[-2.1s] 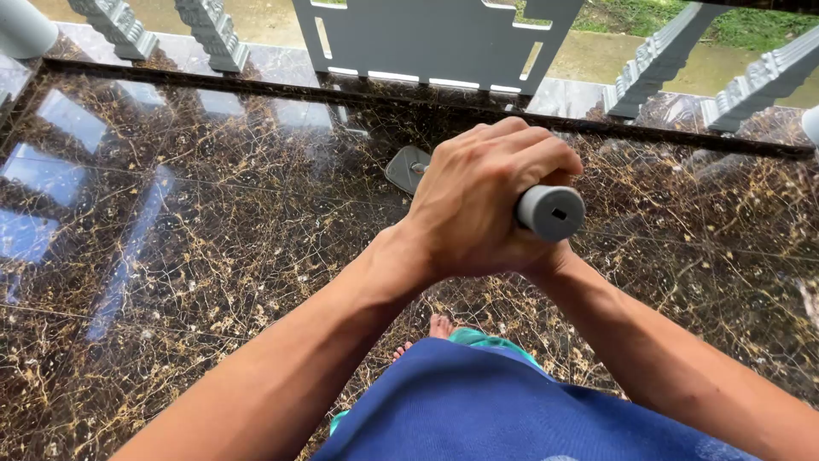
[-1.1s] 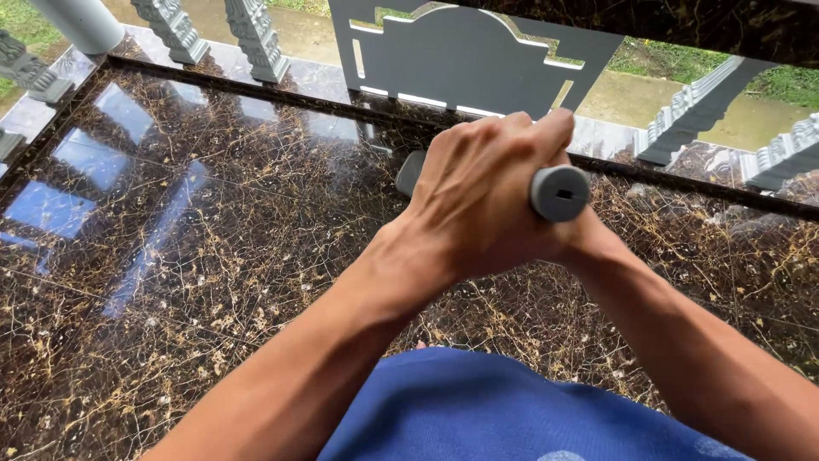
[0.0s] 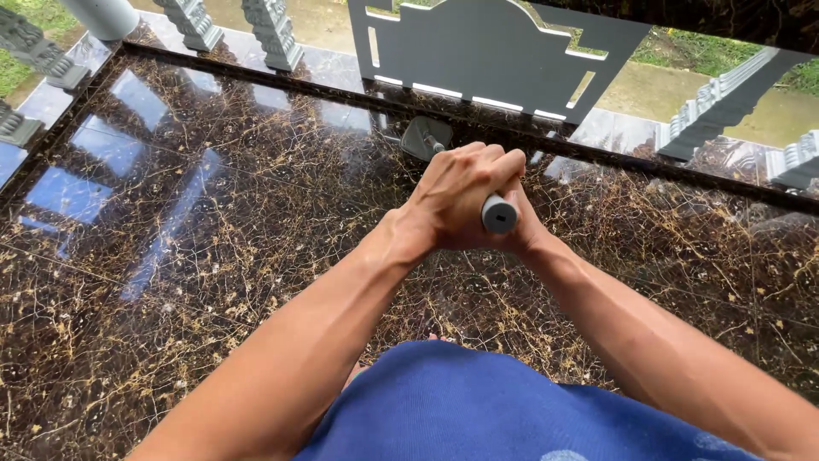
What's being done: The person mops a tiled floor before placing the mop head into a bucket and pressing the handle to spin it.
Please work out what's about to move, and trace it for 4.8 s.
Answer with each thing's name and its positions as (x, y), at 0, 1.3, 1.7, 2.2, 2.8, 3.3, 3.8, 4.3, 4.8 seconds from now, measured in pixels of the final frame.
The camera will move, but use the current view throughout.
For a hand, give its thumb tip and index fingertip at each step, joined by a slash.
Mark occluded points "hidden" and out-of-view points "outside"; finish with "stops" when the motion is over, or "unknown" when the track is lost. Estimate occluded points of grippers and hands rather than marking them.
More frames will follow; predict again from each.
gray flat mop: (498, 214) (481, 233) (535, 213) (449, 191) (469, 219) (517, 231) (454, 160) (418, 187) (376, 132)
left hand: (510, 198)/(506, 178) (492, 217)/(496, 195) (533, 225)/(510, 182) (467, 188)/(460, 156) (467, 218)/(467, 180) (521, 227)/(494, 191) (459, 155)/(456, 130) (427, 173)/(429, 145) (382, 121)/(389, 94)
right hand: (461, 211)/(478, 170) (441, 244)/(449, 196) (449, 240)/(456, 179) (412, 198)/(417, 175) (423, 227)/(426, 181) (440, 216)/(464, 174) (423, 183)/(431, 133) (402, 173)/(402, 159) (350, 138)/(364, 115)

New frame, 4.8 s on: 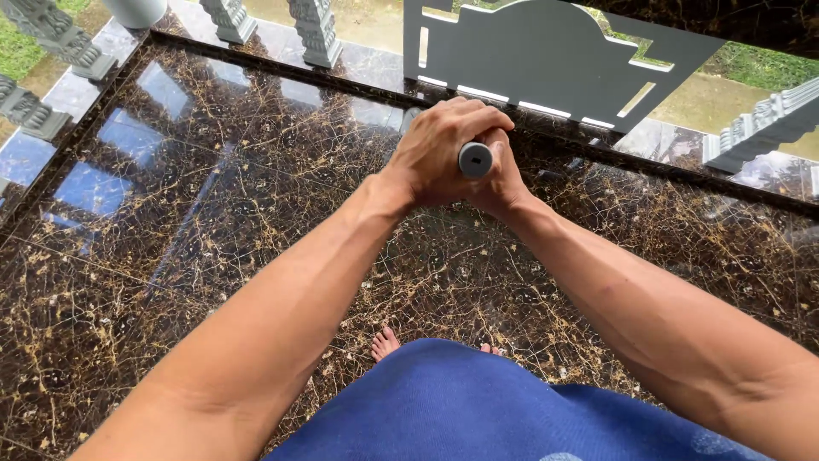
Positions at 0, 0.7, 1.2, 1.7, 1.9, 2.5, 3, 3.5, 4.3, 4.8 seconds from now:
gray flat mop: (473, 159) (621, 183) (548, 135) (497, 143) (508, 155) (493, 171) (508, 192) (502, 197) (456, 185) (431, 214)
left hand: (491, 151)/(503, 123) (616, 193)/(574, 174) (564, 142)/(560, 111) (512, 136)/(510, 118) (527, 151)/(517, 130) (515, 162)/(516, 126) (518, 182)/(520, 147) (519, 185)/(524, 141) (447, 184)/(433, 151) (429, 202)/(428, 167)
right hand: (436, 160)/(453, 137) (528, 194)/(545, 147) (478, 150)/(488, 127) (448, 148)/(464, 121) (449, 169)/(473, 136) (453, 170)/(472, 143) (462, 184)/(476, 163) (451, 180)/(459, 160) (396, 200)/(421, 153) (406, 203)/(416, 175)

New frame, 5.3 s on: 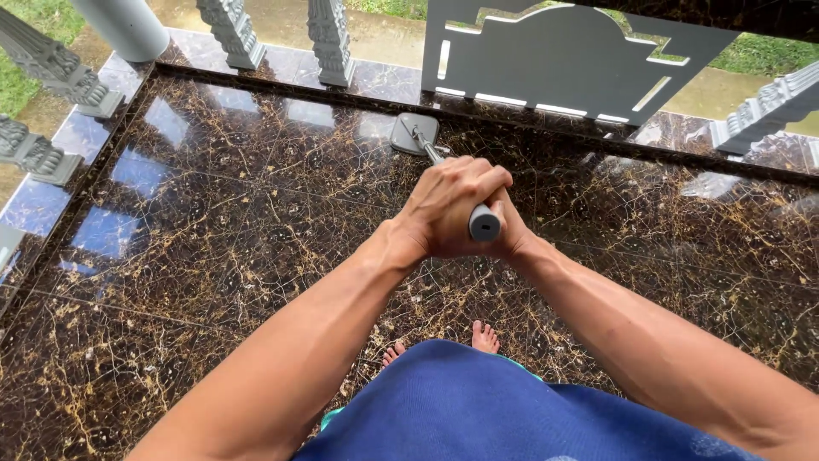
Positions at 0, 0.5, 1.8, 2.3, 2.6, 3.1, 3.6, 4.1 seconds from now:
gray flat mop: (482, 223) (517, 204) (541, 163) (474, 136) (460, 161) (519, 174) (462, 176) (456, 172)
left hand: (494, 209)/(500, 185) (533, 197)/(527, 167) (555, 157)/(538, 135) (487, 128)/(490, 112) (475, 154)/(479, 133) (535, 171)/(514, 152) (490, 162)/(480, 138) (475, 161)/(473, 139)
right hand: (453, 218)/(466, 178) (442, 201)/(461, 164) (441, 163)/(449, 139) (432, 145)/(436, 124) (425, 175)/(439, 132) (437, 177)/(448, 160) (428, 182)/(438, 146) (425, 178)/(439, 138)

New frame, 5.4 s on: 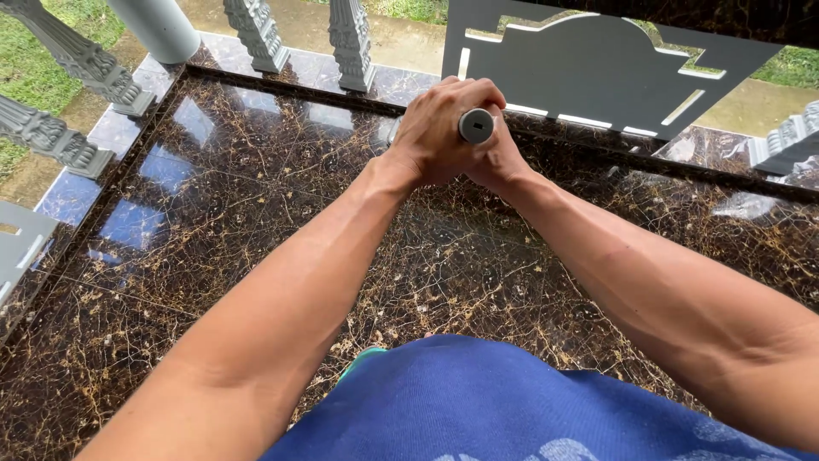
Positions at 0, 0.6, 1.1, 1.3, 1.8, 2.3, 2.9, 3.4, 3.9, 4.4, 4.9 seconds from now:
gray flat mop: (475, 125) (488, 138) (490, 79) (519, 37) (567, 13) (603, 49) (582, 81) (578, 43) (617, 29) (585, 16) (496, 116)
left hand: (491, 124)/(495, 107) (506, 126)/(512, 116) (509, 86)/(507, 75) (537, 61)/(525, 43) (601, 33)/(580, 15) (601, 83)/(602, 55) (578, 110)/(581, 83) (578, 78)/(576, 28) (597, 72)/(602, 20) (602, 50)/outside (514, 112)/(506, 100)
right hand: (438, 139)/(450, 117) (439, 143)/(452, 119) (434, 100)/(443, 83) (452, 86)/(453, 73) (485, 48)/(500, 41) (551, 50)/(539, 59) (505, 95)/(514, 85) (494, 61)/(499, 58) (591, 39)/(565, 26) (504, 39)/(528, 25) (440, 129)/(449, 103)

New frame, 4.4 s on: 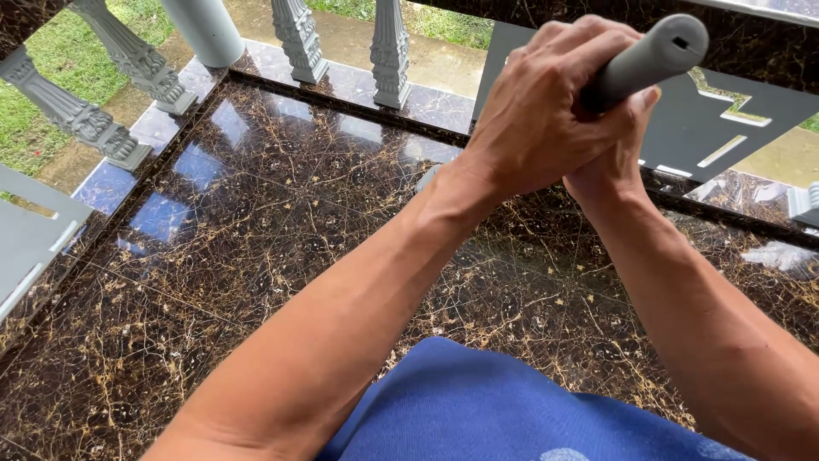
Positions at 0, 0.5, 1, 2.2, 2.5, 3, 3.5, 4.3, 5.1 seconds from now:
gray flat mop: (627, 73) (531, 156) (506, 126) (493, 199) (562, 162) (549, 157) (488, 168) (513, 164) (516, 209)
left hand: (643, 107)/(639, 55) (550, 154)/(542, 143) (512, 127)/(510, 119) (511, 187)/(516, 169) (569, 165)/(549, 155) (564, 155)/(555, 148) (499, 155)/(505, 146) (522, 155)/(521, 150) (516, 202)/(510, 181)
right hand: (545, 86)/(570, 75) (473, 162)/(484, 139) (470, 139)/(475, 125) (457, 198)/(478, 167) (480, 180)/(491, 157) (482, 169)/(493, 153) (451, 173)/(461, 153) (458, 170)/(465, 154) (451, 224)/(460, 183)

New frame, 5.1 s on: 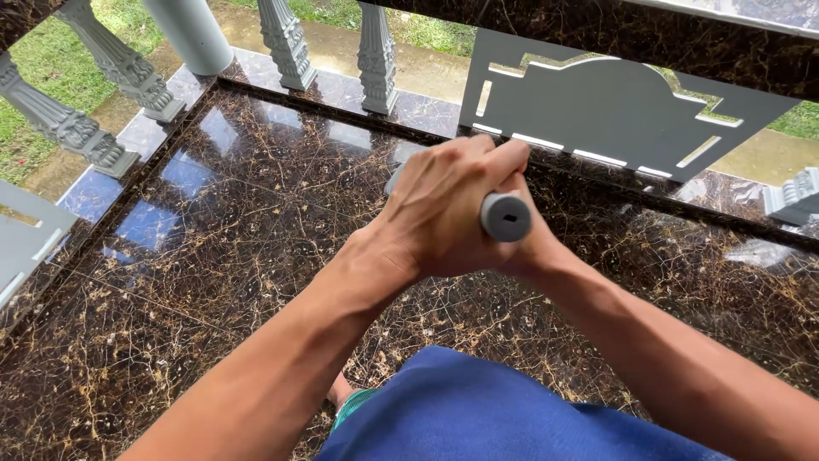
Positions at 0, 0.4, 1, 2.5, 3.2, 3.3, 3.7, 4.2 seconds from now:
gray flat mop: (504, 216) (522, 228) (456, 213) (410, 177) (354, 163) (347, 167) (386, 195) (364, 218)
left hand: (503, 210)/(497, 188) (529, 213)/(524, 187) (468, 200)/(471, 182) (416, 170)/(422, 148) (337, 171)/(327, 143) (326, 176)/(316, 148) (349, 181)/(348, 167) (354, 205)/(359, 188)
right hand: (440, 232)/(449, 190) (448, 234)/(460, 203) (426, 221)/(432, 184) (386, 190)/(394, 148) (305, 181)/(325, 149) (303, 180)/(329, 150) (353, 195)/(362, 177) (338, 220)/(355, 183)

